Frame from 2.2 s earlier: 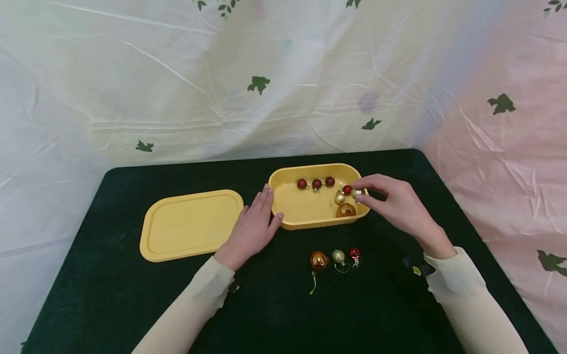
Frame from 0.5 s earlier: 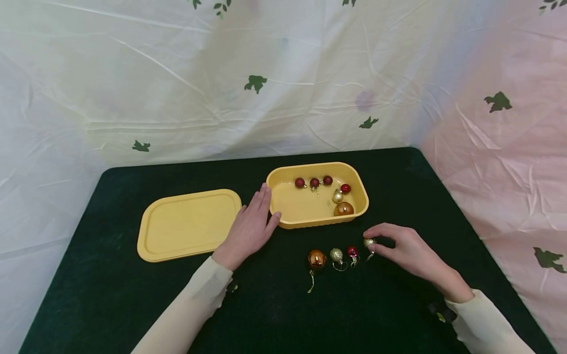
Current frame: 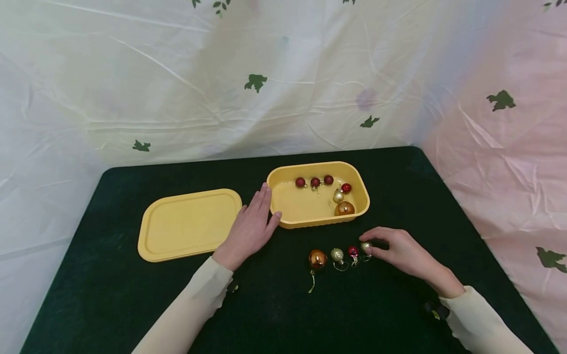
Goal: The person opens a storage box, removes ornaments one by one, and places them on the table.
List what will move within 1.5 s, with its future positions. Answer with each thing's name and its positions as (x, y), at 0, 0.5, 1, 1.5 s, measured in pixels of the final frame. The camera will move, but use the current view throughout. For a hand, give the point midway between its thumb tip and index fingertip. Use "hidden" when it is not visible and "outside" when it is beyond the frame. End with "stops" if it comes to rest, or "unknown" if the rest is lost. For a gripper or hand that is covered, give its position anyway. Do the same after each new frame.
right hand: (364, 245) (368, 225) (357, 204) (336, 188)

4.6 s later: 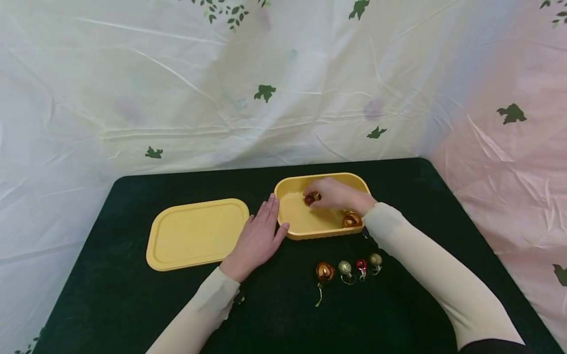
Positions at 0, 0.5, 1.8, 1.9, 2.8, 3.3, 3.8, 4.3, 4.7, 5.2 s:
small red ball ornament: (308, 200) (312, 206) (312, 203) (312, 202) (321, 190) (337, 192) (351, 197) (369, 207) (378, 216) (389, 228)
right hand: (308, 202) (309, 204) (311, 205) (310, 204) (321, 191) (335, 192) (352, 197) (371, 207) (381, 215) (390, 227)

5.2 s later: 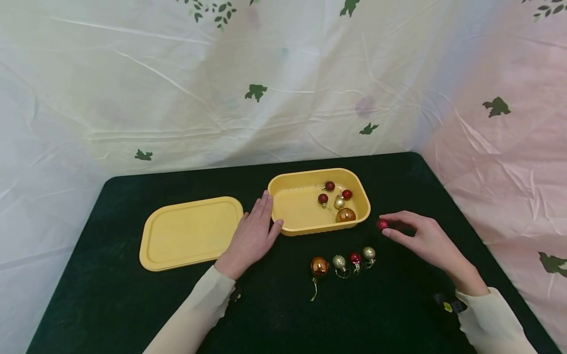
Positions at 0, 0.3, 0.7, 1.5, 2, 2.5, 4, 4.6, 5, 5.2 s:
small red ball ornament: (383, 225) (385, 232) (382, 241) (381, 245) stops
right hand: (383, 224) (385, 232) (383, 240) (381, 245) (380, 245) (380, 245) (329, 190) (320, 192) (318, 199) (318, 199)

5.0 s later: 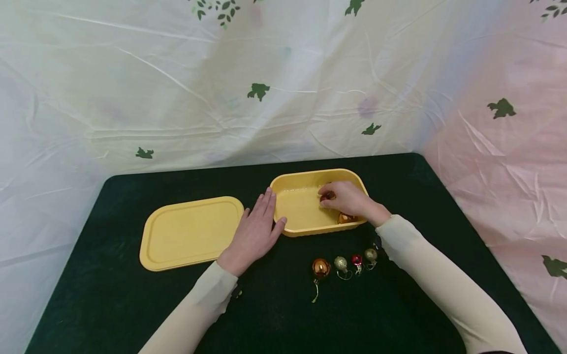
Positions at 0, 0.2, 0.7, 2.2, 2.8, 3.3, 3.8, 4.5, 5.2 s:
small red ball ornament: (325, 199) (326, 199) (328, 193) (341, 249) (334, 277) (330, 293) (328, 299) stops
right hand: (320, 199) (320, 200) (324, 195) (341, 249) (333, 277) (329, 293) (326, 300) (337, 280) (349, 217)

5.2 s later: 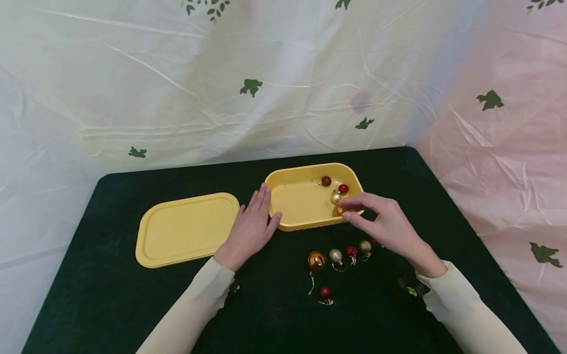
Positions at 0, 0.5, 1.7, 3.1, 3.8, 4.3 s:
right hand: (343, 210) (338, 186) (324, 180) (316, 187) (324, 184) (334, 187)

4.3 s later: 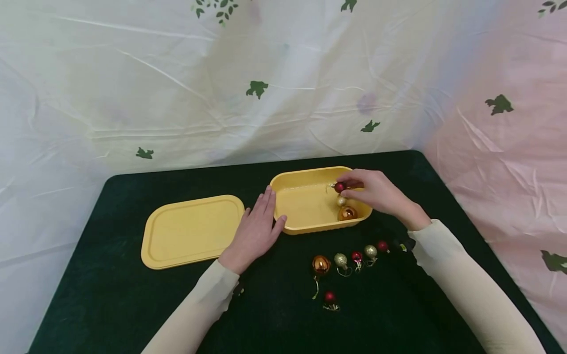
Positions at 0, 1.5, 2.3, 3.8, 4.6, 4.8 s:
small red ball ornament: (339, 187) (369, 233) (359, 269) (351, 287) (349, 292) (349, 292)
right hand: (340, 188) (369, 234) (359, 270) (351, 289) (359, 273) (366, 256)

